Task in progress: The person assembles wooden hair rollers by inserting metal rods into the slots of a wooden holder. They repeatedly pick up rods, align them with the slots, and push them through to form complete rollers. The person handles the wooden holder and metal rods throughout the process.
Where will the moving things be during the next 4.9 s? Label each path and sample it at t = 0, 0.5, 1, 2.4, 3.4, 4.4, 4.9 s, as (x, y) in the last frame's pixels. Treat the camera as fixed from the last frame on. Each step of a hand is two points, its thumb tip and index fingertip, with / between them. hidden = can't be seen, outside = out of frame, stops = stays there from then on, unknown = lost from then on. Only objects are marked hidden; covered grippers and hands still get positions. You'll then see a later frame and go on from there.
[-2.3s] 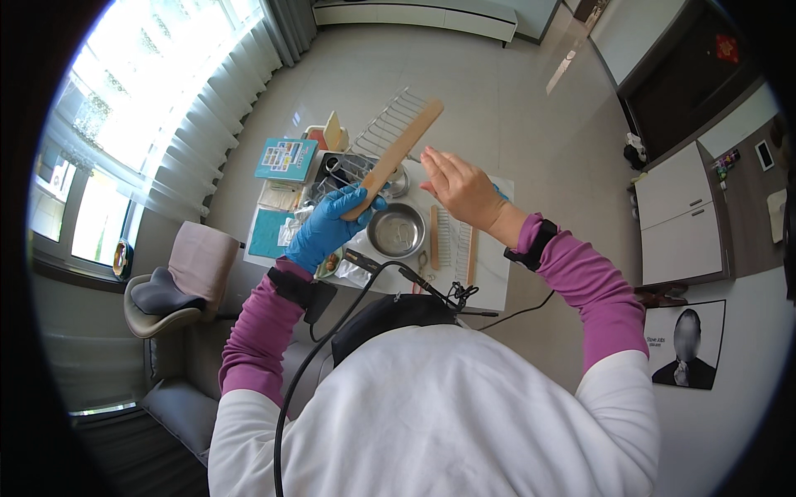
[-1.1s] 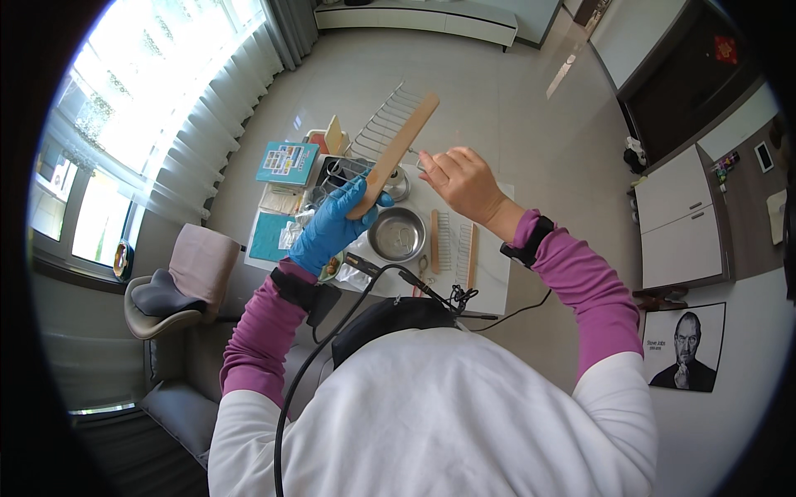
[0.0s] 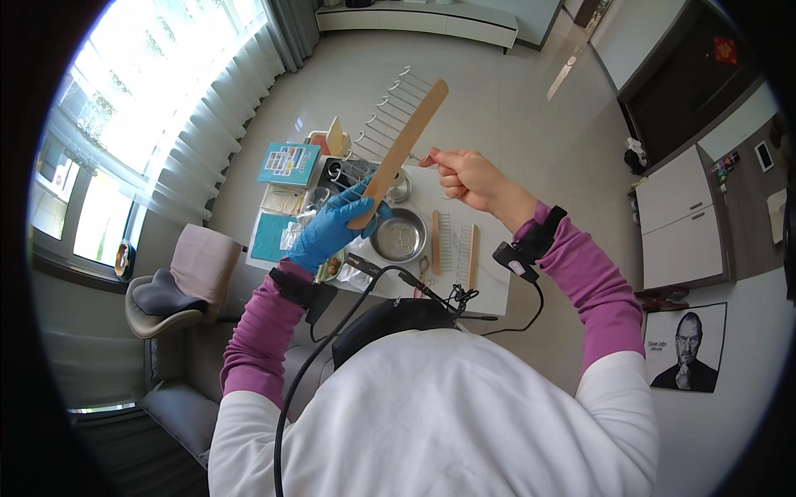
wooden hanger bar with wire hooks: (398, 153) (401, 161) (402, 172) (404, 147) (408, 146) (406, 175) (409, 176)
curved metal hanger hook: (419, 159) (426, 161) (427, 178) (425, 145) (424, 164) (432, 173) (435, 178)
left hand: (368, 200)/(381, 183) (373, 187)/(385, 182) (373, 210)/(384, 196) (374, 176)/(387, 176) (364, 211)/(383, 186) (381, 194)/(389, 194) (381, 195)/(388, 195)
right hand: (434, 151)/(425, 163) (444, 173)/(440, 152) (443, 190)/(430, 185) (432, 161)/(436, 145) (446, 159)/(425, 173) (455, 191)/(445, 172) (459, 206)/(447, 172)

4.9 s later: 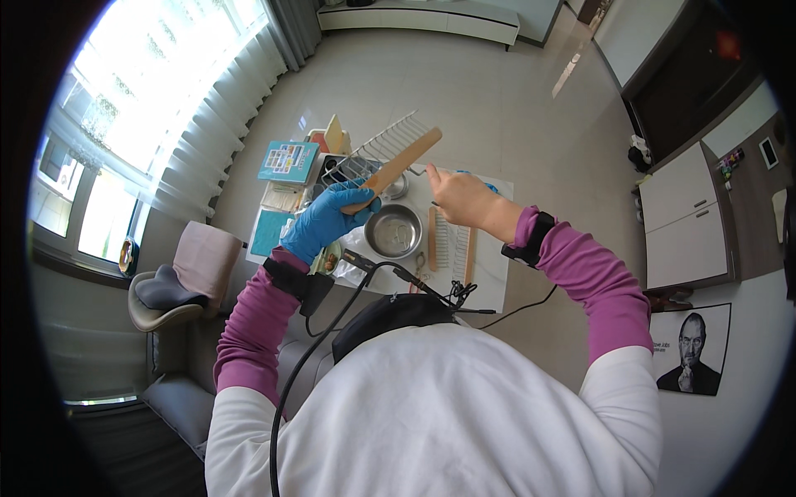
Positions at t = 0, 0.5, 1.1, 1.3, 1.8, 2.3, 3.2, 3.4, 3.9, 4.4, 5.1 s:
wooden hanger bar with wire hooks: (393, 169) (396, 170) (396, 146) (389, 138) (397, 136) (396, 137) (397, 139) (391, 138) (406, 154) (422, 171) (414, 158)
curved metal hanger hook: (422, 171) (424, 183) (427, 168) (432, 164) (419, 135) (417, 142) (434, 143) (422, 139) (428, 154) (444, 172) (436, 171)
left hand: (364, 188)/(373, 188) (362, 202)/(375, 192) (362, 183)/(372, 178) (355, 173)/(369, 170) (363, 164)/(376, 166) (363, 183)/(376, 172) (367, 173)/(377, 170) (364, 167)/(370, 164) (379, 178)/(387, 178) (392, 204)/(399, 198) (381, 201)/(389, 195)
right hand: (446, 200)/(433, 166) (448, 196)/(423, 185) (441, 163)/(425, 160) (430, 166)/(441, 128) (421, 155)/(424, 132) (423, 149)/(419, 144) (435, 159)/(439, 143) (429, 170)/(434, 141) (446, 166)/(442, 152) (458, 182)/(445, 181) (444, 180)/(431, 182)

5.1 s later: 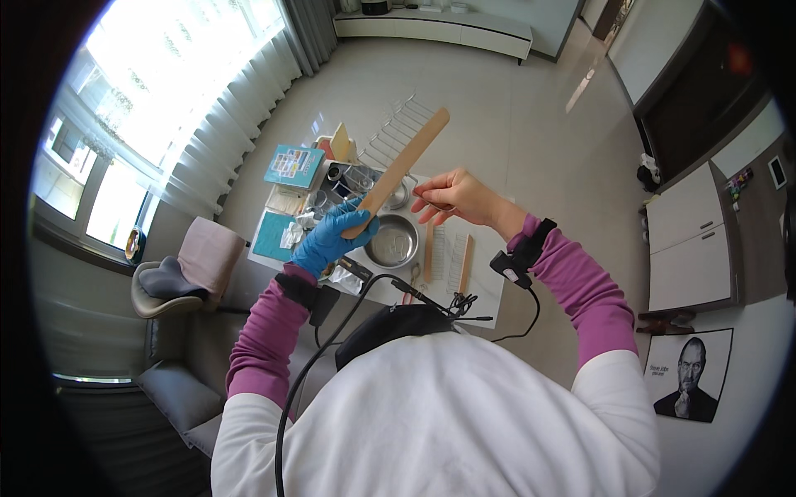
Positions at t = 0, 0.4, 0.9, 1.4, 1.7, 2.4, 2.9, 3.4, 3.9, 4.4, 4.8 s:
wooden hanger bar with wire hooks: (398, 170) (359, 155) (341, 151) (342, 170) (349, 177) (344, 170) (337, 170) (324, 180) (322, 194) (334, 181) (350, 175)
curved metal hanger hook: (419, 184) (409, 171) (392, 160) (391, 191) (394, 204) (395, 187) (382, 186) (364, 186) (367, 187) (381, 181) (406, 182)
left hand: (363, 211)/(374, 206) (333, 196)/(345, 190) (328, 201)/(339, 191) (329, 229)/(338, 216) (333, 242)/(343, 230) (325, 225)/(335, 207) (312, 219)/(329, 213) (303, 241)/(325, 225) (295, 220)/(316, 194) (329, 199)/(329, 177) (348, 199)/(346, 179)
right hand: (426, 193)/(415, 194) (425, 152)/(411, 168) (412, 129)/(400, 156) (406, 159)/(400, 184) (406, 178)/(406, 200) (412, 171)/(396, 191) (391, 181)/(383, 183) (379, 176)/(371, 181) (373, 164)/(369, 177) (383, 146)/(380, 167) (409, 146)/(406, 176)

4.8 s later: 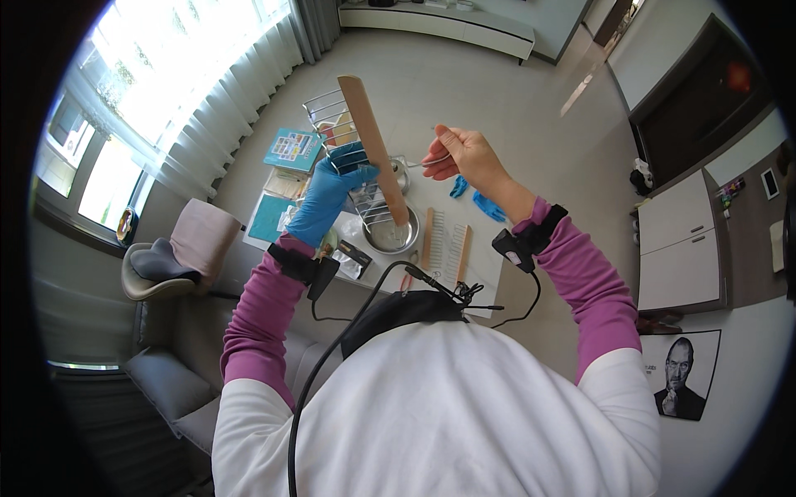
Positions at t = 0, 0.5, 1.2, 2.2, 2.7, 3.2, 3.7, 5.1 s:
wooden hanger bar with wire hooks: (376, 149) (381, 145) (399, 156) (382, 147) (394, 156) (401, 176) (397, 194) (401, 180)
curved metal hanger hook: (434, 159) (440, 159) (447, 171) (446, 149) (456, 133) (441, 147) (435, 158) (430, 156)
left hand: (373, 173)/(370, 154) (378, 178)/(378, 154) (387, 186)/(384, 165) (379, 170)/(380, 151) (365, 178)/(372, 155) (387, 183)/(394, 173) (406, 199)/(406, 176) (398, 198)/(401, 173)
right hand: (440, 124)/(433, 153) (451, 121)/(441, 146) (458, 127)/(449, 159) (462, 125)/(449, 153) (469, 115)/(464, 125) (445, 134)/(447, 137) (434, 147)/(441, 169) (423, 151)/(426, 158)

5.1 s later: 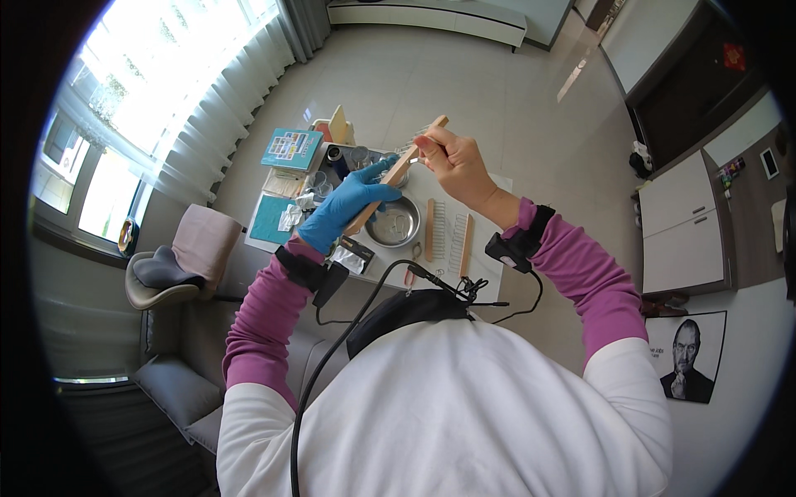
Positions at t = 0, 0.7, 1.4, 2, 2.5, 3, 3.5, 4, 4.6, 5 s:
wooden hanger bar with wire hooks: (397, 173) (403, 167) (399, 164) (388, 162) (382, 184) (459, 198) (498, 242) (498, 252) (488, 260) (483, 262)
curved metal hanger hook: (424, 147) (432, 144) (419, 140) (411, 137) (416, 166) (473, 190) (506, 235) (497, 244) hidden hidden
left hand: (394, 191)/(397, 166) (406, 190)/(398, 158) (399, 189)/(393, 160) (388, 185)/(385, 158) (382, 204)/(378, 178) (349, 222)/(353, 209) (340, 250)/(347, 243) (371, 253)/(374, 250) (368, 279)/(370, 277) (368, 282)/(371, 281)
right hand: (417, 142)/(420, 149) (426, 126)/(430, 146) (406, 133)/(411, 140) (420, 134)/(412, 137) (421, 162)/(415, 169) (477, 189)/(477, 196) (510, 228)/(512, 235) (497, 245)/(500, 250) (480, 259)/(478, 261) (474, 262)/(473, 265)

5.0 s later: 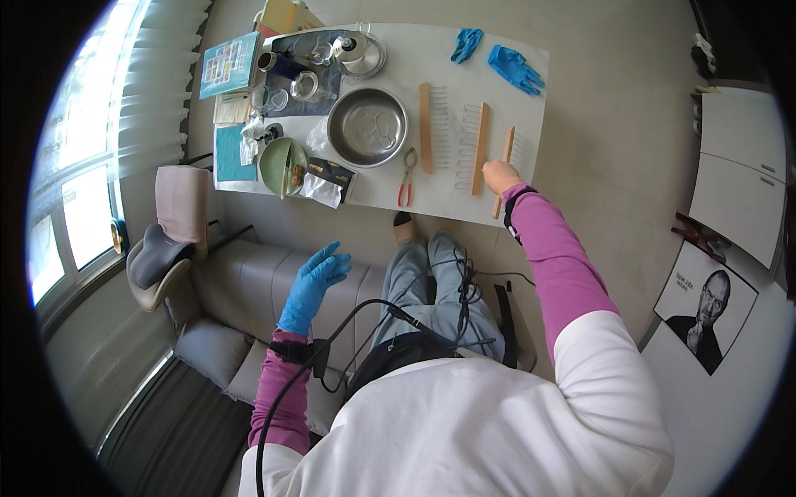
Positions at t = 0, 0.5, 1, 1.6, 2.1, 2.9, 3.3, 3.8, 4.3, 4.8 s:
wooden hanger bar with wire hooks: (479, 149) (479, 149) (479, 149) (479, 149) (479, 149) (465, 162) (450, 184) (394, 194) (334, 207) (328, 205)
left hand: (330, 261)/(338, 245) (332, 258)/(340, 240) (333, 248)/(341, 232) (300, 223)/(315, 210) (335, 208)/(349, 196) (368, 188)/(380, 175) (369, 216)/(381, 199) (363, 240)/(374, 216) (332, 237)/(339, 211) (334, 229)/(339, 208)
right hand: (491, 173)/(490, 175) (493, 168)/(491, 170) (492, 178)/(491, 178) (505, 210)/(502, 203) (480, 199)/(487, 194) (458, 195)/(462, 196) (449, 215)/(446, 210) (413, 247)/(414, 230) (374, 250)/(381, 235) (371, 238)/(371, 233)

